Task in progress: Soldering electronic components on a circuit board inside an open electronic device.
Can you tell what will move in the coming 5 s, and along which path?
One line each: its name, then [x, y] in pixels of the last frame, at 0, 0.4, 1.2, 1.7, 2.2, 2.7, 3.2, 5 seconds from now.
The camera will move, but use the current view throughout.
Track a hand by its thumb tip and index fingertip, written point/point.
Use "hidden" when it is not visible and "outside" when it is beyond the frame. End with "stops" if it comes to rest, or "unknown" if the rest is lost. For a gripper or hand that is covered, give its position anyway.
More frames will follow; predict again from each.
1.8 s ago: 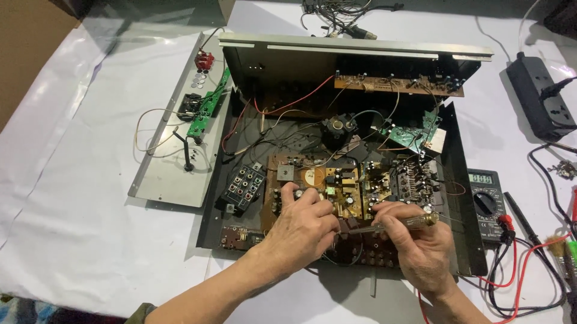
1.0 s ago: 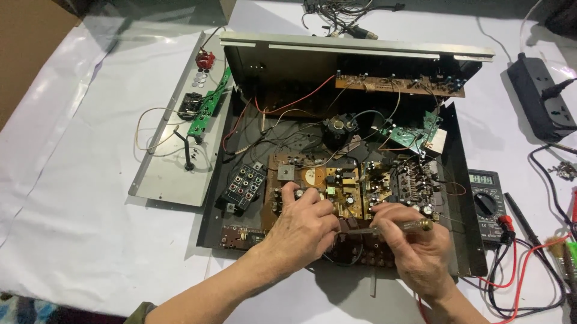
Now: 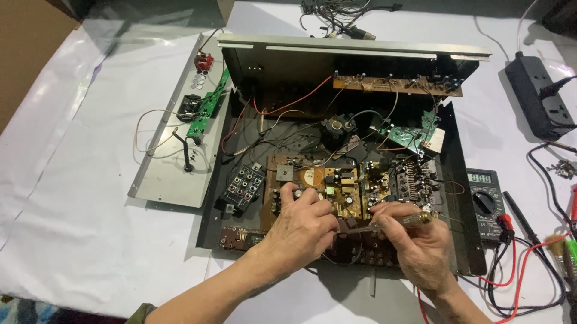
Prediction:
clear-handled tester screwdriver: [389, 225] [392, 224] [391, 224] [391, 224] [389, 230] [391, 224] [390, 222] [409, 213]
right hand: [383, 219]/[378, 220] [387, 217]/[381, 223] [386, 217]/[380, 222] [386, 217]/[380, 221] [378, 226]/[376, 230] [385, 215]/[380, 221] [386, 216]/[381, 222] [406, 201]/[394, 211]

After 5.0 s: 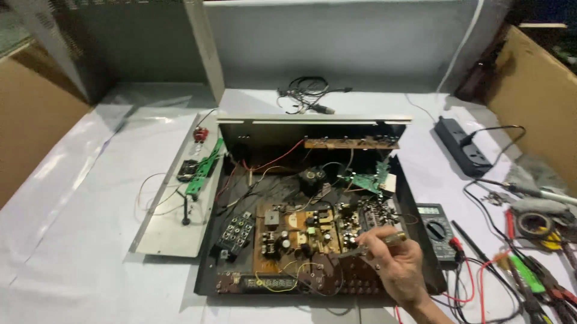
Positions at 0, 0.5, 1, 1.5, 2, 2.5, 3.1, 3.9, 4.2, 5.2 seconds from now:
clear-handled tester screwdriver: [373, 246] [372, 248] [359, 256] [355, 257] [356, 256] [352, 265] [355, 256] stops
right hand: [369, 236]/[361, 245] [370, 241]/[364, 248] [358, 248]/[353, 254] [354, 251]/[350, 254] [356, 249]/[351, 256] [344, 268]/[340, 273] [352, 251]/[347, 254] [353, 248]/[350, 257] stops

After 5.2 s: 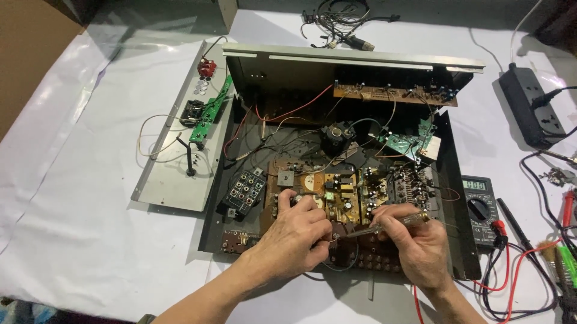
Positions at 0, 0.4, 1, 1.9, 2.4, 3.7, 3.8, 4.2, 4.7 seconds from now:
clear-handled tester screwdriver: [386, 227] [382, 241] [386, 229] [385, 234] [384, 231] [384, 231] [386, 228] [384, 235] [385, 233]
right hand: [386, 218]/[378, 225] [374, 241]/[367, 246] [383, 225]/[377, 226] [377, 232]/[374, 233] [379, 228]/[374, 230] [381, 229]/[374, 231] [383, 225]/[377, 226] [374, 237]/[369, 237] [376, 232]/[372, 233]

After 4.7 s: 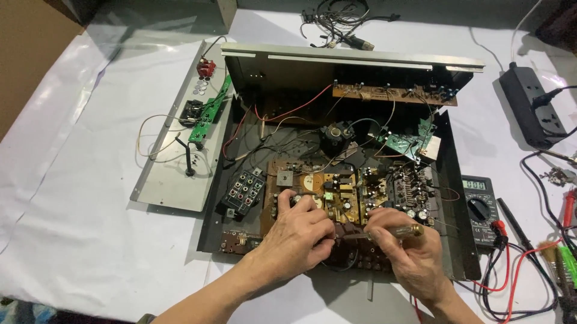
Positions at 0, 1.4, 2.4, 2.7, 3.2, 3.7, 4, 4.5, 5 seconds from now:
left hand: [328, 235]/[324, 238] [318, 210]/[316, 207] [327, 243]/[321, 241] [325, 242]/[317, 243] stops
right hand: [375, 232]/[371, 234] [378, 225]/[372, 227] [381, 220]/[374, 222] [382, 219]/[375, 221] [379, 221]/[375, 223] [384, 219]/[377, 224] [384, 220]/[378, 223] [383, 219]/[376, 224] [379, 225]/[373, 228]

